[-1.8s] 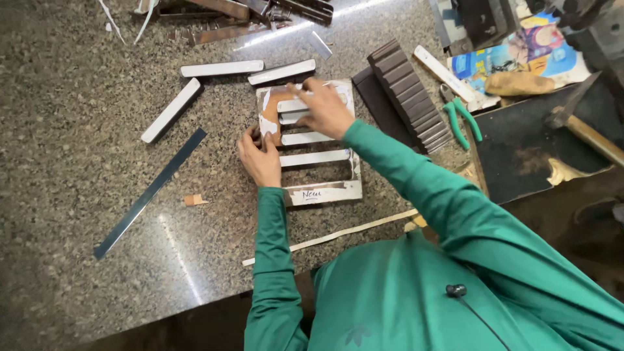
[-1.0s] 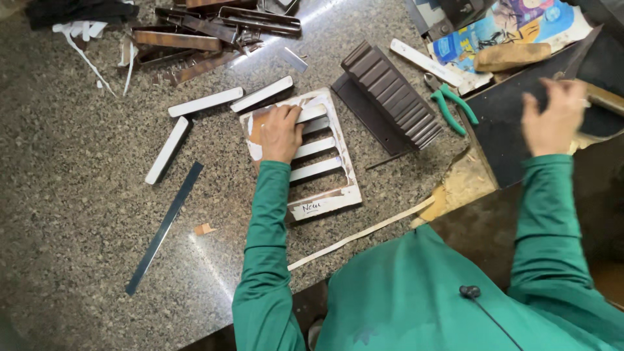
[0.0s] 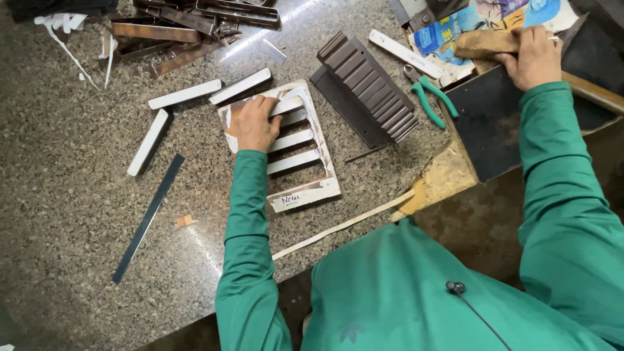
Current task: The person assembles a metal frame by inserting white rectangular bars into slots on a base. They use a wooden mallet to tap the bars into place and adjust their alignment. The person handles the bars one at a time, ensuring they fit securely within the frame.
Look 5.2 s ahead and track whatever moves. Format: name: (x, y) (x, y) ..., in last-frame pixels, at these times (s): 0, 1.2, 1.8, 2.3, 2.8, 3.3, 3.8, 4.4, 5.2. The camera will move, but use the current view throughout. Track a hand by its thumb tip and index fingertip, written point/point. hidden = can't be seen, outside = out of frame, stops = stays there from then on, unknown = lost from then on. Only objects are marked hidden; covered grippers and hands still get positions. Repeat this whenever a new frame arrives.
wooden mallet block: (493, 43) (327, 124) (318, 107) (327, 95) (314, 122) (316, 127) (330, 115) (301, 108) (318, 100)
white rectangular bar: (277, 108) (274, 110) (273, 108) (268, 108) (263, 102) (263, 101) (253, 109) (252, 119) (256, 129)
white and brown slotted frame base: (280, 146) (280, 146) (280, 146) (280, 146) (280, 146) (280, 146) (280, 146) (274, 157) (277, 164)
left hand: (279, 118)/(276, 102) (278, 117)/(272, 101) (278, 118)/(272, 103) (274, 116)/(267, 102) (276, 112)/(266, 93) (278, 112)/(268, 95) (274, 114)/(269, 96) (271, 120)/(271, 105) (270, 128)/(273, 114)
right hand: (499, 57)/(518, 38) (330, 142)/(332, 115) (320, 120)/(325, 98) (327, 106)/(334, 86) (320, 141)/(309, 113) (321, 145)/(310, 117) (333, 123)/(335, 101) (306, 127)/(308, 103) (321, 122)/(326, 96)

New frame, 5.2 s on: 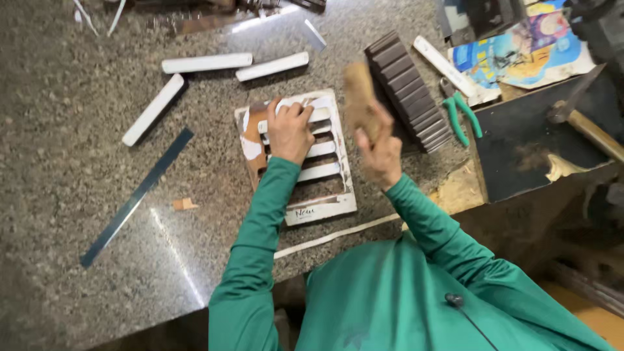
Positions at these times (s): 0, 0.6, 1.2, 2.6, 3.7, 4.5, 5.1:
wooden mallet block: (361, 101) (308, 103) (282, 98) (438, 104) (456, 113) (454, 107) (453, 102)
white rectangular bar: (273, 67) (273, 67) (273, 67) (273, 67) (273, 67) (273, 67) (277, 53)
white and brown slotted frame base: (297, 158) (309, 141) (305, 148) (297, 151) stops
left hand: (303, 120)/(310, 106) (250, 151)/(240, 136) (254, 166)/(250, 153) (249, 164)/(244, 150) (318, 118)/(335, 99) (231, 95)/(229, 68) (267, 66)/(267, 42)
right hand: (364, 127)/(376, 101) (325, 138)/(315, 110) (304, 132)/(293, 105) (440, 128)/(457, 108) (465, 134)/(466, 114) (458, 126)/(464, 111) (458, 121)/(462, 107)

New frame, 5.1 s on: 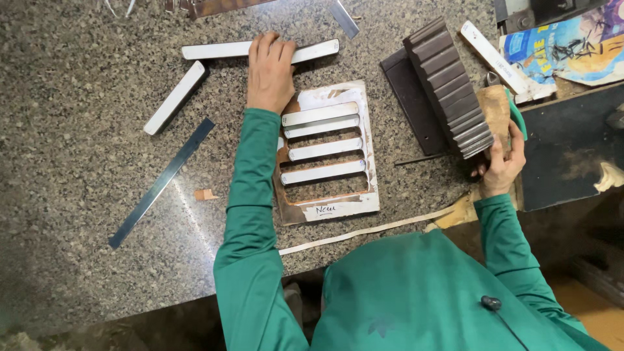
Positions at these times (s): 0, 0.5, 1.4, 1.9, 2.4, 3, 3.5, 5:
wooden mallet block: (494, 115) (496, 116) (503, 158) stops
white rectangular bar: (303, 55) (303, 78) (353, 196) (381, 228) (376, 226) (374, 217) (376, 213) (404, 206)
left hand: (291, 67)/(293, 43) (290, 92)/(281, 65) (335, 200)/(328, 174) (349, 224)/(346, 204) (333, 228)/(335, 209) (329, 222)/(339, 210) (334, 230)/(339, 210) (399, 256)/(413, 246)
right hand: (497, 136)/(504, 120) (498, 135)/(503, 120) (486, 182)/(483, 164) (419, 223)/(410, 207) (418, 218)/(411, 199) (418, 208)/(410, 195) (422, 201)/(408, 189) (401, 202)/(386, 195)

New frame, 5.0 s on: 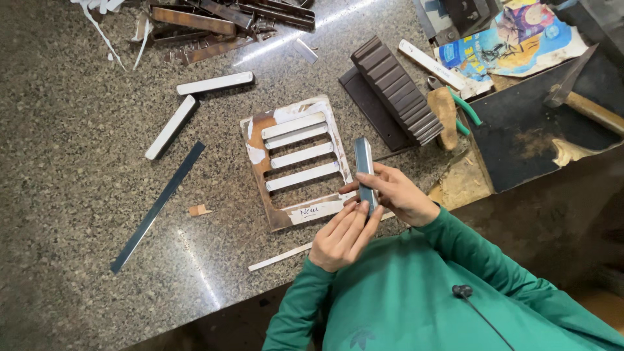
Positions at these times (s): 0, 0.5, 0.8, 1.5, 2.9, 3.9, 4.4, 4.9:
white rectangular bar: (366, 175) (363, 171) (349, 203) (336, 193) (330, 208) (346, 198) stops
left hand: (369, 219)/(378, 206) (366, 213)/(355, 193) (339, 207)/(328, 189) (327, 204)/(315, 189) (317, 216)/(318, 202) (334, 214)/(330, 196) stops
right hand: (363, 174)/(353, 175) (367, 189)/(365, 167) (362, 214)/(353, 193) (350, 197)/(336, 182) (361, 202)/(338, 187) (376, 192)/(369, 173) (381, 189)/(373, 177) (371, 198)/(362, 177)

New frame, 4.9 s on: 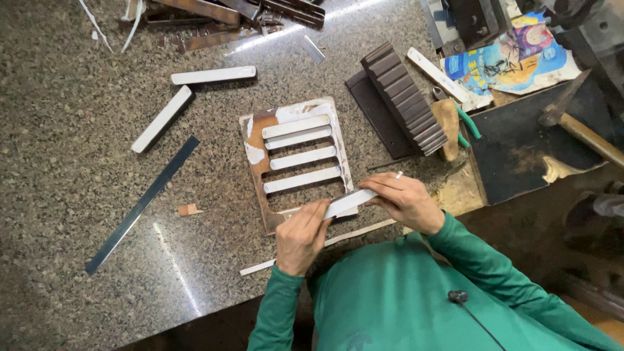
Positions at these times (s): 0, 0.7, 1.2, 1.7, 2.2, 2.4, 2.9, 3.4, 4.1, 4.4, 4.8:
white rectangular bar: (343, 204) (341, 208) (340, 206) (333, 208) (330, 207) (328, 205) (319, 163) (311, 153) (304, 154) stops
left hand: (329, 217)/(326, 200) (325, 220)/(325, 202) (322, 216)/(322, 199) (324, 214)/(324, 200) (324, 212)/(323, 197) (327, 211)/(318, 186) (264, 193)/(258, 182) (265, 195)/(260, 183) (265, 197)/(259, 181) (273, 179)/(265, 165) (282, 169)/(273, 157)
right hand: (370, 205)/(363, 184) (370, 194)/(360, 190) (365, 211)/(353, 184) (344, 217)/(332, 197) (348, 210)/(331, 192) (348, 206)/(332, 190) (330, 167)/(320, 156) (319, 159)/(313, 146) (312, 155)/(302, 144) stops

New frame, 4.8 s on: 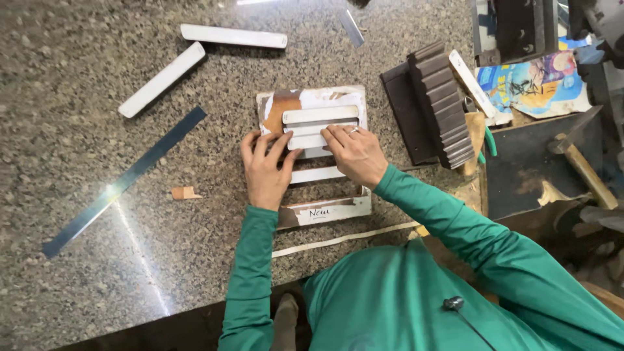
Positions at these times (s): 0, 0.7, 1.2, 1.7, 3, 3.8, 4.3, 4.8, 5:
wooden mallet block: (473, 141) (473, 141) (473, 141) (473, 141) (473, 141) (473, 141) (473, 141) (464, 123) (458, 128)
white rectangular bar: (322, 140) (324, 140) (320, 142) (321, 139) (328, 128) (333, 130) (336, 131) (331, 123) (331, 123)
left hand: (295, 151)/(288, 136) (297, 149)/(291, 136) (271, 148)/(265, 127) (274, 151)/(271, 131) (302, 147)/(318, 122) (327, 146)/(333, 126) (341, 132)/(354, 117) (336, 125)/(347, 108) (334, 124)/(345, 110)
right hand: (330, 146)/(326, 129) (335, 150)/(316, 129) (323, 149)/(316, 133) (327, 147)/(317, 131) (334, 146)/(328, 122) (361, 143)/(362, 125) (418, 137)/(423, 126) (465, 141)/(482, 115) (458, 152)/(475, 120)

